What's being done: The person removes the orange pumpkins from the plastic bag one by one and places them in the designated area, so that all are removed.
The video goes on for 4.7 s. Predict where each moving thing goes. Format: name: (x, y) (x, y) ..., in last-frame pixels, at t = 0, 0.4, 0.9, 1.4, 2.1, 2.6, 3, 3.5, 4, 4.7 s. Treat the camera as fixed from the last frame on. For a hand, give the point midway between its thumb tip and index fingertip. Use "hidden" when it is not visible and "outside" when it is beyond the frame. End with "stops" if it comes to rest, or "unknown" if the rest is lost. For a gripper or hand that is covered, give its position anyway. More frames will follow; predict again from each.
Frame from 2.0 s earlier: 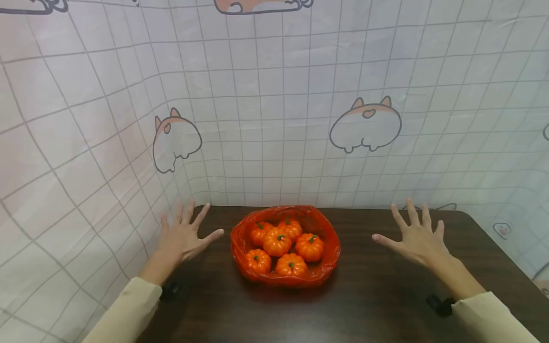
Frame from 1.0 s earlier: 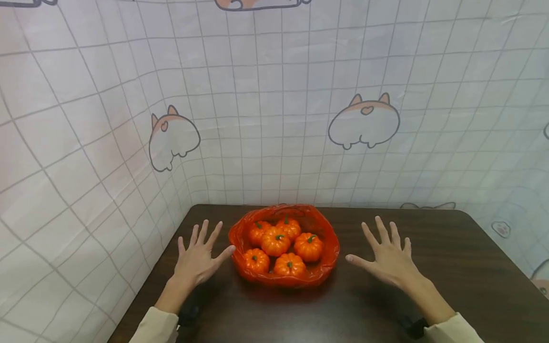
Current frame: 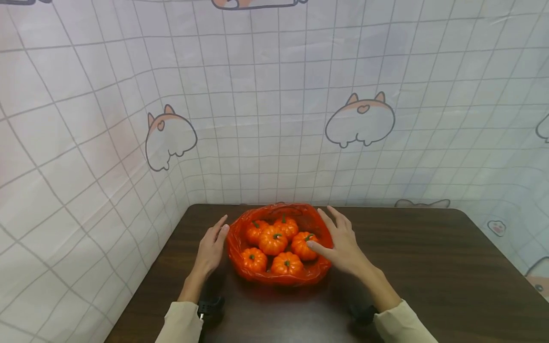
small orange pumpkin: (273, 241) (273, 241) (273, 241) (273, 241) (273, 241) (276, 238) (276, 236) (286, 232) (302, 224) (324, 215)
right hand: (311, 223) (295, 225) (284, 228) (280, 227) (276, 229) (275, 232) (275, 231) (285, 227) (300, 220) (323, 210)

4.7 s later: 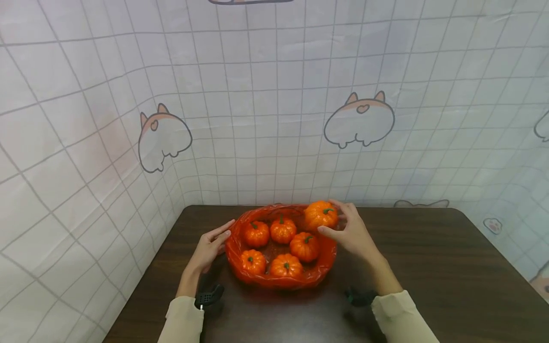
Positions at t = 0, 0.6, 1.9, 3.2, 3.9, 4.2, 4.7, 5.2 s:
small orange pumpkin: (322, 217) (337, 212) (348, 227) (347, 230) stops
right hand: (321, 212) (336, 208) (346, 223) stops

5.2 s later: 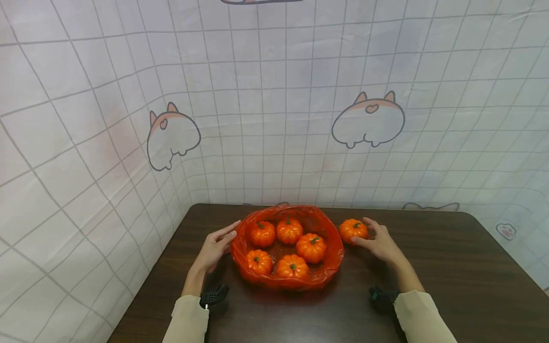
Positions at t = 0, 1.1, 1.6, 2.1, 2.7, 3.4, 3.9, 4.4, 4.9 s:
small orange pumpkin: (311, 248) (311, 248) (311, 248) (311, 248) (310, 249) (310, 248) (310, 243) (311, 238) (323, 228)
right hand: (353, 226) (328, 217) (311, 228) (310, 235) (308, 242) (306, 241) (305, 238) (308, 233) (320, 223)

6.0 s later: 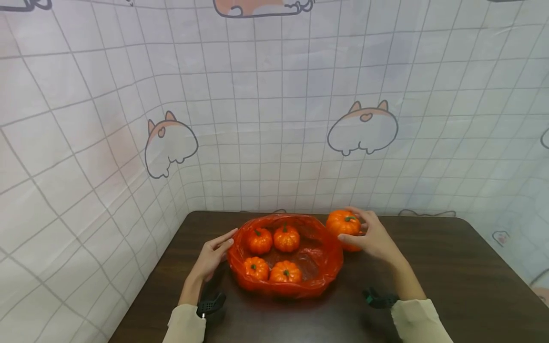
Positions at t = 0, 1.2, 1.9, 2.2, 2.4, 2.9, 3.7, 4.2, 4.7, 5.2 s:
small orange pumpkin: (343, 225) (371, 219) (377, 223) (378, 226) (378, 227) (379, 232) (379, 238) stops
right hand: (339, 220) (366, 214) (371, 218) (372, 221) (373, 222) (373, 227) (373, 233) (374, 233) (374, 233) (376, 229)

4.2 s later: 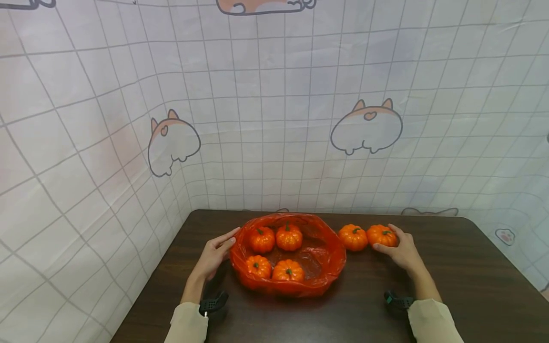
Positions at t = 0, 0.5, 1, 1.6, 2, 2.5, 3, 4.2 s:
right hand: (377, 232) (377, 232) (379, 228) (368, 217) (340, 218) (308, 238) (294, 254) (292, 266)

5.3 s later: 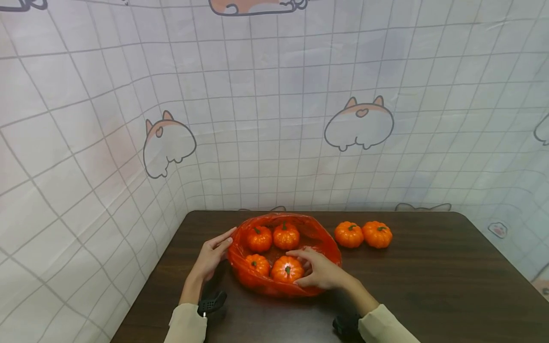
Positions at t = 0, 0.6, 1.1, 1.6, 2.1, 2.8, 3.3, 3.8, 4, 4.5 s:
small orange pumpkin: (287, 271) (289, 264) (294, 257) (300, 249) (306, 242) (317, 233) (329, 227) (342, 220) (351, 220) (374, 214)
right hand: (289, 264) (290, 260) (296, 250) (301, 245) (308, 237) (318, 229) (329, 223) (342, 216) (350, 216) (375, 209)

